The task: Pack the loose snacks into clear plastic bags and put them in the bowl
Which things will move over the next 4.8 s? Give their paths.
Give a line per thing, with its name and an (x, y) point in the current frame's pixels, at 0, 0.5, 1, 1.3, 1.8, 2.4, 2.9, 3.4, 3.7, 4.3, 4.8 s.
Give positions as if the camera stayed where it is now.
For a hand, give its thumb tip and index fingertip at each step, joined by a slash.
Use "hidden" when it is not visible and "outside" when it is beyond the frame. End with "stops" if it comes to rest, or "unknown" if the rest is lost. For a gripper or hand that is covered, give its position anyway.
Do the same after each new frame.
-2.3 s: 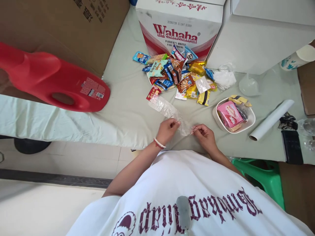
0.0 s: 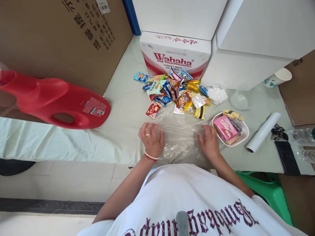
clear plastic bag: (179, 136) (177, 137) (177, 138) (177, 138) (177, 138) (176, 140) (174, 141) (173, 143) (171, 143) (172, 141) (172, 136)
yellow snack packet with black stripe: (200, 112) (198, 113) (201, 117) (195, 118) (178, 104) (176, 123) (186, 130) (171, 137) stops
brown snack packet: (183, 100) (183, 100) (183, 100) (183, 100) (177, 109) (168, 123) (179, 129) hidden hidden hidden hidden
left hand: (162, 130)/(159, 125) (168, 151)/(167, 138) (169, 152)/(167, 139) (168, 152)/(166, 139) (169, 152)/(166, 138) (170, 152)/(160, 135) (163, 147)/(157, 135) (157, 147)/(156, 137) (155, 148)/(153, 137) (151, 153)/(153, 154) (151, 133)/(148, 141)
right hand: (199, 132)/(200, 127) (197, 116)/(202, 112) (201, 120)/(204, 117) (197, 125)/(199, 117) (185, 104)/(179, 98) (178, 129)/(174, 118) (186, 136)/(185, 125) (174, 143)/(172, 131) (174, 146)/(173, 133) (189, 154)/(186, 156) (193, 129)/(191, 128)

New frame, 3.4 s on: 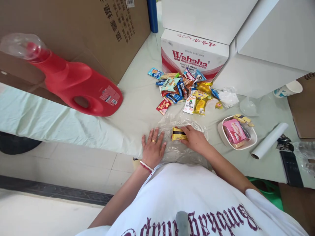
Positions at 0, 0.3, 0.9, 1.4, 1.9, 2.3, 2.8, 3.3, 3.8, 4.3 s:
clear plastic bag: (180, 140) (178, 140) (181, 138) (181, 132) (181, 130) (179, 130) (180, 134) (180, 135) (184, 135) (184, 135)
left hand: (165, 142)/(164, 132) (162, 143)/(161, 132) (158, 147)/(160, 148) (161, 127)/(157, 136) (155, 135)/(155, 131) (174, 139)/(180, 131) (176, 140)/(181, 133) (153, 130)/(155, 126) (168, 132)/(168, 134) (182, 144)/(185, 131)
right hand: (181, 140)/(180, 129) (182, 143)/(182, 130) (197, 152)/(193, 153) (203, 128)/(200, 127) (180, 137)/(175, 134) (185, 122)/(181, 119) (182, 123)/(181, 123) (181, 144)/(173, 140) (179, 142)/(173, 142) (195, 136)/(197, 130)

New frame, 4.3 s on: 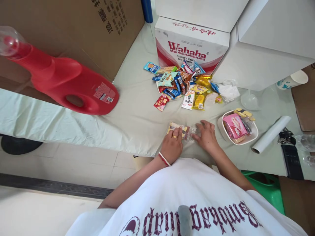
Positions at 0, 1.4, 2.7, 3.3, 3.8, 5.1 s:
clear plastic bag: (183, 132) (191, 141) (248, 128) (243, 125) hidden (246, 132)
yellow snack packet with black stripe: (178, 130) (193, 141) (247, 129) (243, 126) hidden (247, 133)
clear plastic bag: (211, 100) (211, 100) (211, 100) (211, 100) (211, 97) (188, 134)
left hand: (181, 141)/(183, 127) (189, 147)/(188, 141) (181, 142)/(180, 139) (169, 143)/(174, 136) (153, 149)/(157, 148) (189, 142)/(185, 141)
right hand: (194, 132)/(196, 126) (193, 139)/(191, 136) (260, 130)/(261, 125) (251, 121)/(247, 119) (209, 98)/(212, 100) (190, 135)/(190, 135)

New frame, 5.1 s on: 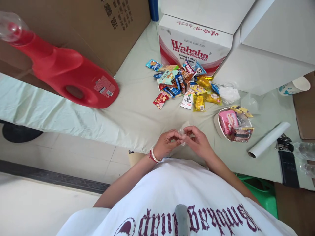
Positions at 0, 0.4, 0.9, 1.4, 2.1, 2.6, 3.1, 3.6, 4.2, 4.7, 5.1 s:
clear plastic bag: (184, 132) (181, 130) (180, 132) (168, 126) (176, 128) (175, 127) (179, 131) (178, 128) (179, 142) (178, 144) (177, 122)
left hand: (184, 141)/(181, 140) (164, 132)/(160, 133) (162, 134)/(156, 135) (159, 129)/(156, 131) (162, 130)/(160, 131) (168, 132)/(164, 132) (167, 132)/(162, 129) (173, 124)/(168, 128) (163, 136)/(157, 135) (171, 134)/(167, 132) unknown
right hand: (186, 134)/(185, 134) (200, 131)/(200, 135) (198, 136)/(196, 129) (178, 129)/(174, 130) (170, 132)/(167, 126) (171, 131)/(170, 132) (190, 130)/(194, 130) (186, 130)/(187, 128) (201, 137)/(200, 135) (182, 137)/(182, 137) (196, 127)/(196, 127)

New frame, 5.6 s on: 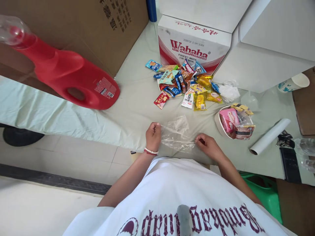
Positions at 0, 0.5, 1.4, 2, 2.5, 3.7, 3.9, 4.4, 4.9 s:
clear plastic bag: (177, 134) (174, 133) (184, 133) (182, 134) (178, 136) (175, 128) (175, 126) stops
golden yellow snack packet: (200, 101) (200, 101) (200, 101) (220, 96) (175, 127) (174, 128) (174, 128) (172, 127) (175, 127)
left hand: (160, 123)/(161, 129) (149, 129)/(152, 132) (170, 131)/(166, 117) (172, 133)/(166, 117) (161, 137)/(164, 126) (160, 131)/(162, 131) (157, 123)/(158, 129) (157, 120)/(156, 127) (161, 122)/(151, 111)
right hand: (196, 140)/(196, 141) (191, 120)/(190, 123) (204, 122)/(204, 119) (213, 103)/(221, 91) (177, 134)/(176, 123) (189, 123)/(191, 125) (189, 124)/(191, 126) (168, 131)/(163, 123) (179, 113)/(178, 108)

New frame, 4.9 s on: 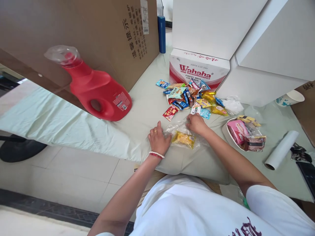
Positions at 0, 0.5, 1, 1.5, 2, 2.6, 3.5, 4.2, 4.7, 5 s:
clear plastic bag: (183, 136) (187, 137) (191, 139) (191, 141) (187, 137) (177, 136) (256, 125) (250, 124) (251, 126) (251, 126)
golden yellow snack packet: (184, 139) (178, 138) (186, 138) (185, 138) (184, 136) (176, 135) (253, 126) (249, 125) (251, 127) (251, 127)
left hand: (170, 133)/(161, 122) (169, 132)/(167, 131) (180, 137)/(182, 138) (183, 142)/(187, 133) (184, 141)/(189, 136) (174, 146)/(168, 138) (166, 149)/(163, 145) (169, 151)/(170, 150) stops
right hand: (187, 124)/(186, 120) (184, 142)/(177, 144) (184, 152)/(179, 153) (195, 155)/(195, 138) (192, 135)/(186, 135) (176, 150)/(174, 137) (256, 121)/(254, 126) (249, 123)/(245, 117) unknown

